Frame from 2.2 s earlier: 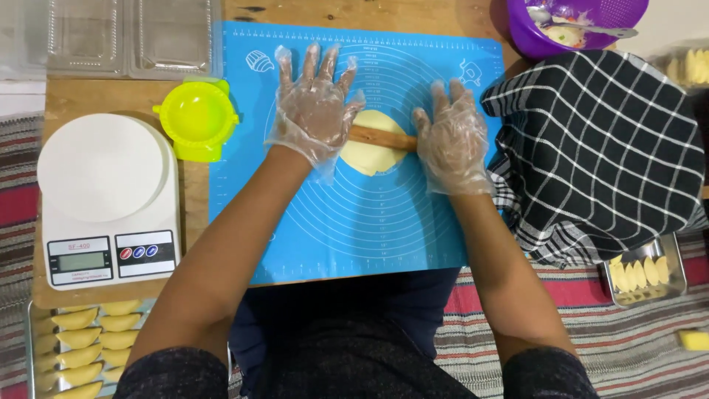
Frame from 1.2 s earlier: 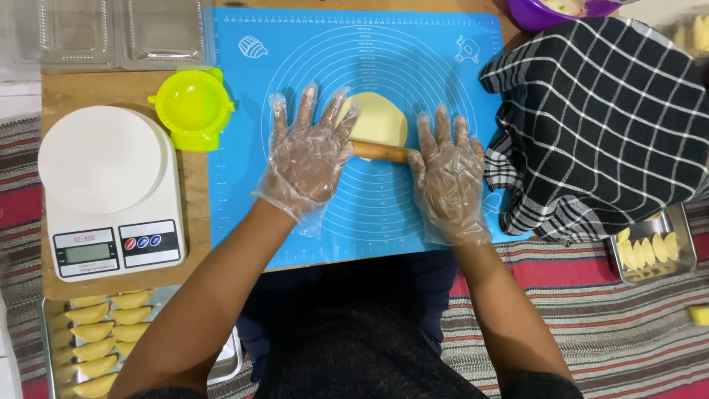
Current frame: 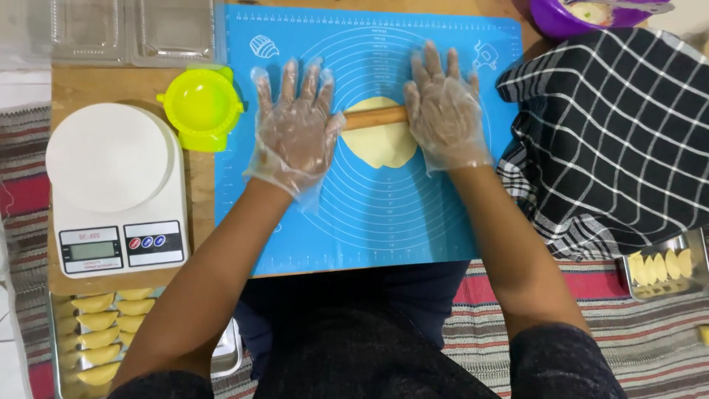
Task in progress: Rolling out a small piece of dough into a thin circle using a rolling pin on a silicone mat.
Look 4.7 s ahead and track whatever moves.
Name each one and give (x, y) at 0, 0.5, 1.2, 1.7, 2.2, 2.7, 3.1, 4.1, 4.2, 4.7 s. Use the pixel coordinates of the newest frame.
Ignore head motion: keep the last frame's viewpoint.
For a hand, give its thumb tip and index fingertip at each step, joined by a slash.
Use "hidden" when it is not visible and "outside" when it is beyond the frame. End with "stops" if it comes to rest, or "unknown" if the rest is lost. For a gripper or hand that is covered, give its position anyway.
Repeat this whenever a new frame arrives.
wooden rolling pin: (374, 117) (381, 144) (382, 157) (389, 177) (393, 173) (393, 131) (393, 104) (388, 123) (387, 119) (377, 93)
left hand: (344, 118)/(328, 74) (345, 176)/(344, 130) (355, 125)/(345, 84) (368, 171)/(356, 124) (354, 186)/(347, 152) (377, 90)/(363, 43) (376, 37)/outside (357, 90)/(343, 49) (355, 82)/(340, 40) (346, 42)/outside
right hand: (408, 85)/(414, 51) (417, 142)/(424, 102) (411, 114)/(426, 73) (419, 158)/(426, 112) (422, 186)/(432, 164) (422, 109)/(442, 67) (419, 58)/(441, 17) (424, 93)/(446, 51) (424, 80)/(446, 35) (407, 34)/outside

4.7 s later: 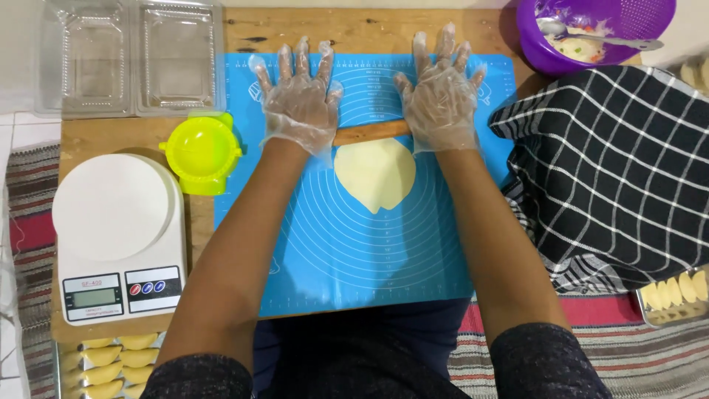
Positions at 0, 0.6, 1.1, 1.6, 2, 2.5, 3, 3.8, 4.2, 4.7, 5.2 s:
wooden rolling pin: (371, 132) (374, 134) (373, 155) (375, 174) (377, 187) (377, 198) (374, 192) (375, 216) (376, 184) (377, 201) (373, 164)
left hand: (339, 87)/(325, 45) (343, 86)/(337, 44) (352, 120)/(350, 77) (344, 155)/(355, 117) (344, 173)/(353, 131) (339, 201)/(347, 165) (349, 153)/(345, 114) (355, 219)/(339, 165) (348, 145)/(331, 100) (345, 175)/(337, 135) (343, 144)/(324, 103)
right hand: (399, 76)/(421, 35) (402, 87)/(426, 49) (409, 132)/(433, 95) (402, 177)/(423, 136) (398, 204)/(418, 161) (393, 229)/(412, 184) (409, 162)/(427, 126) (399, 223)/(415, 185) (416, 163)/(425, 131) (413, 198)/(422, 159) (392, 122)/(386, 83)

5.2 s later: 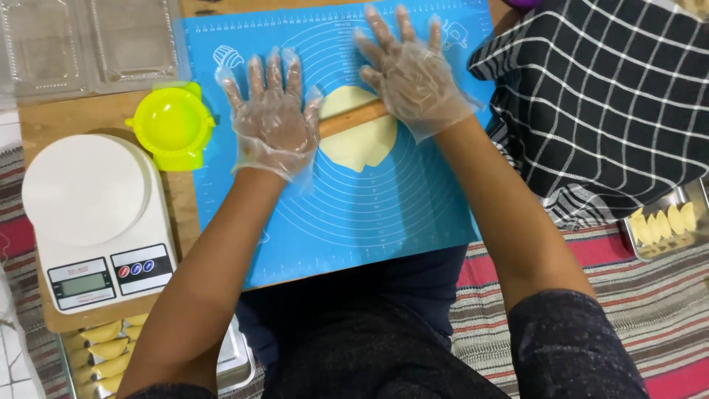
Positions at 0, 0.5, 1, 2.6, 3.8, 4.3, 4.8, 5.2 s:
wooden rolling pin: (352, 117) (366, 137) (380, 155) (372, 123) (378, 131) (377, 110) (389, 135) (393, 159)
left hand: (318, 97)/(293, 57) (353, 147)/(345, 100) (358, 183)/(359, 142) (347, 91)/(339, 44) (312, 75)/(329, 41) (338, 66)/(335, 23) (376, 118)/(367, 70) (372, 164)/(364, 118)
right hand: (367, 69)/(356, 28) (389, 110)/(375, 70) (404, 148)/(410, 109) (398, 95)/(407, 54) (407, 114)/(427, 70) (393, 66)/(399, 24) (412, 119)/(429, 77) (414, 165)/(433, 123)

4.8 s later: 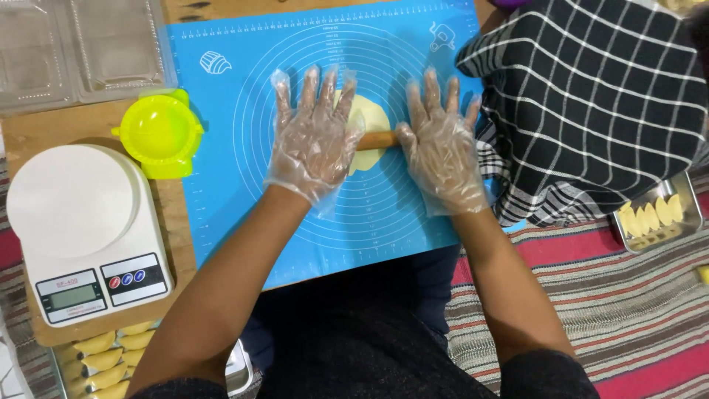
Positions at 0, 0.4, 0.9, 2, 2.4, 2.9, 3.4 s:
wooden rolling pin: (376, 140) (380, 164) (356, 139) (349, 105) (349, 89) (349, 102) (348, 100)
left hand: (362, 123)/(352, 75) (359, 169)/(350, 124) (323, 121)/(298, 78) (313, 69)/(293, 23) (325, 46)/outside (322, 62)/(309, 17) (325, 73)/(309, 26)
right hand: (398, 123)/(414, 81) (401, 169)/(419, 127) (386, 121)/(386, 82) (371, 69)/(385, 24) (367, 46)/(379, 5) (369, 67)/(388, 16) (368, 73)/(384, 20)

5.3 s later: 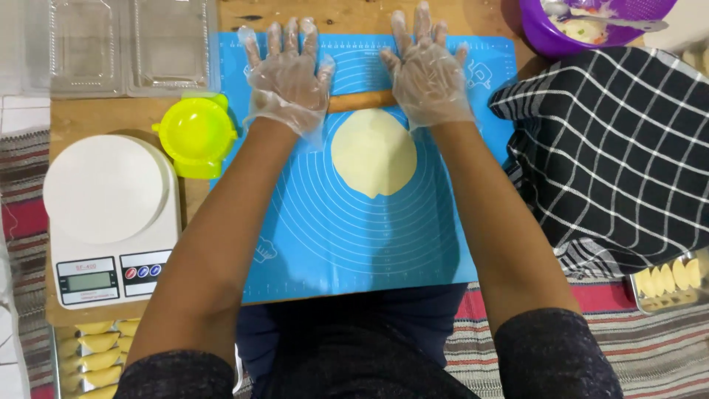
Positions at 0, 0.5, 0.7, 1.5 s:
wooden rolling pin: (362, 101) (369, 116) (368, 108) (388, 125)
left hand: (330, 64)/(310, 23) (351, 109)/(343, 63) (352, 89)/(340, 43) (316, 19)/(349, 29)
right hand: (386, 53)/(398, 15) (395, 100)/(400, 57) (395, 90)/(403, 49) (414, 107)/(436, 69)

